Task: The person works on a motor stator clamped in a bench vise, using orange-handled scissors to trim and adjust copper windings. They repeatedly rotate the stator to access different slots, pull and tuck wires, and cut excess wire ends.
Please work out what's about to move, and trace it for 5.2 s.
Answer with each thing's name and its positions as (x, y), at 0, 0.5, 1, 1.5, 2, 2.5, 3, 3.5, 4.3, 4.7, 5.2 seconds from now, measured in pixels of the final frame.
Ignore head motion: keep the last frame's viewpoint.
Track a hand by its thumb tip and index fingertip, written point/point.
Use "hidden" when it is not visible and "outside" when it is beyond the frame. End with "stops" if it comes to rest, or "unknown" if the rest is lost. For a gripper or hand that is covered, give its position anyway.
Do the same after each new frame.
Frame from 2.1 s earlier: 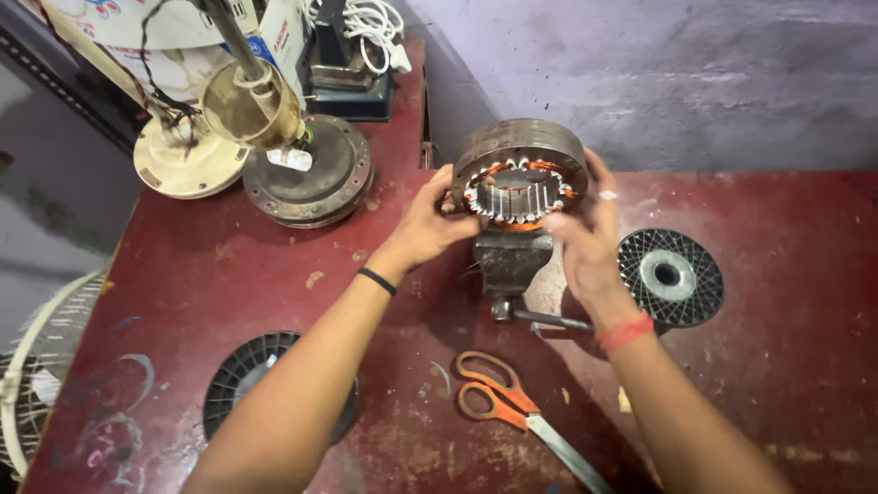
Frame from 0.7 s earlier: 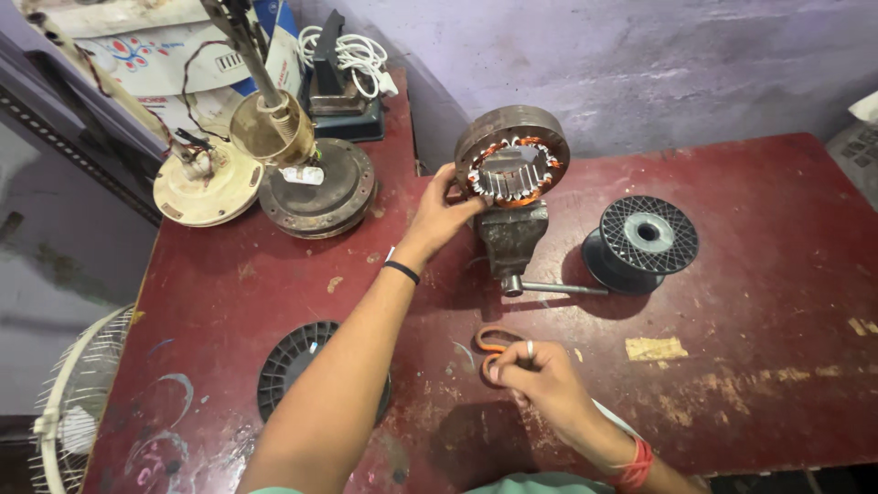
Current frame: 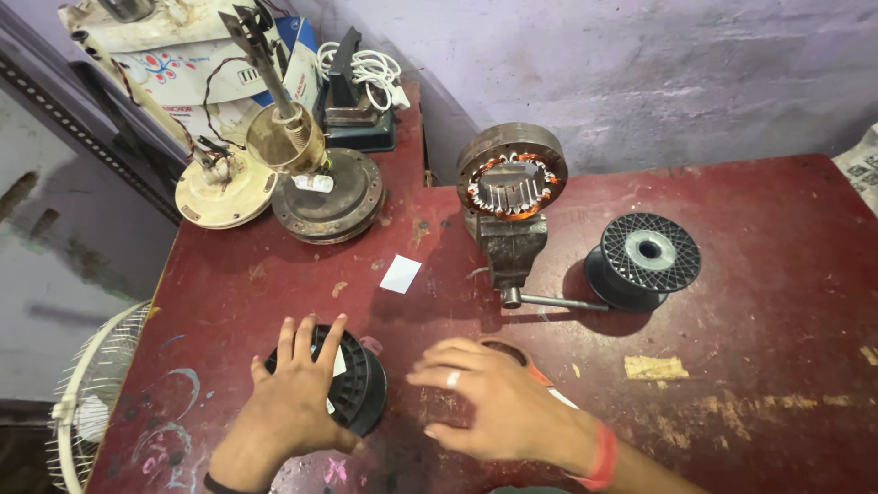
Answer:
black spool of copper wire: (327, 383) (325, 332) (306, 374) (266, 335) (378, 402) (406, 405) stops
left hand: (357, 454)/(336, 320) (236, 327)/(294, 295) (214, 369)/(280, 273) (176, 352)/(231, 277) (376, 455)/(379, 323) (465, 194)/(433, 130) (495, 204)/(482, 155) (495, 216)/(490, 173) (497, 216)/(490, 172) (500, 217)/(490, 173) (502, 222)/(488, 171)
right hand: (434, 430)/(419, 378) (471, 406)/(468, 400) (551, 346)/(573, 350) (582, 348)/(613, 344) (571, 336)/(579, 323) (494, 229)/(496, 202) (483, 233)/(487, 215) (514, 248)/(528, 245) (487, 318)/(492, 313) (485, 326)/(490, 322) (489, 300)/(488, 295)

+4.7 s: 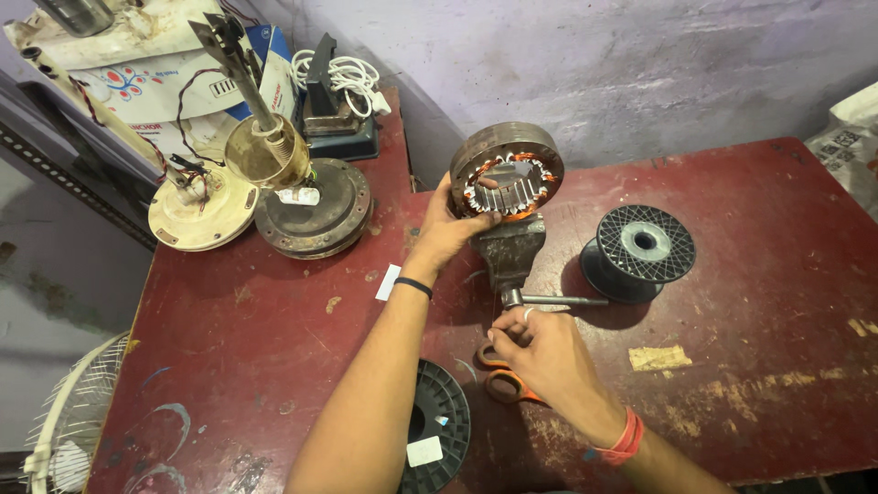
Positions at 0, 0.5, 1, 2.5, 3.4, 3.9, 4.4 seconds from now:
left hand: (498, 219)/(485, 175) (502, 225)/(483, 173) (473, 215)/(481, 175) (493, 218)/(487, 178) (473, 212)/(480, 177) (471, 215)/(477, 190) (492, 215)/(482, 185)
right hand: (494, 333)/(498, 328) (499, 306)/(497, 301) (520, 188)/(524, 198) (493, 187)/(487, 179) (493, 176)/(500, 185) (497, 186)/(499, 176) (506, 220)/(508, 212)

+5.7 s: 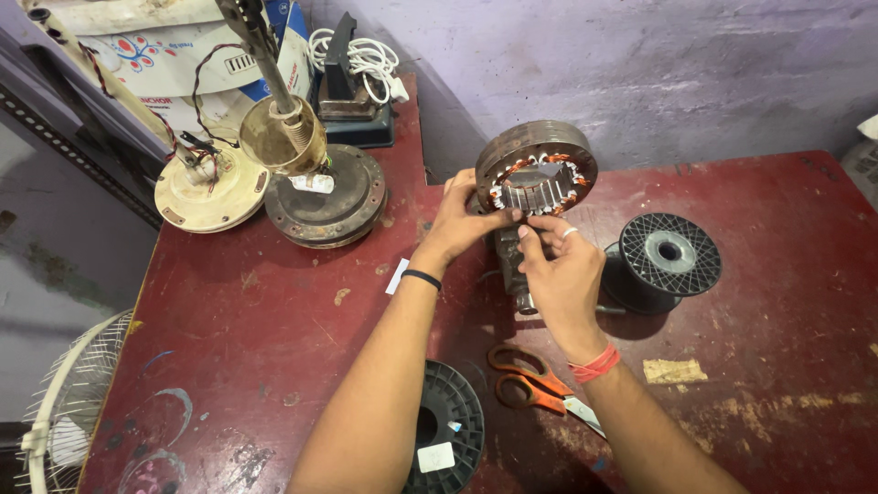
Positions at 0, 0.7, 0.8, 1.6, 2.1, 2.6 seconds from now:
right hand: (524, 230)/(529, 221) (523, 218)/(526, 206) (518, 218)/(527, 200) (533, 147)/(525, 147) (522, 176)/(497, 173) (546, 149)/(502, 151)

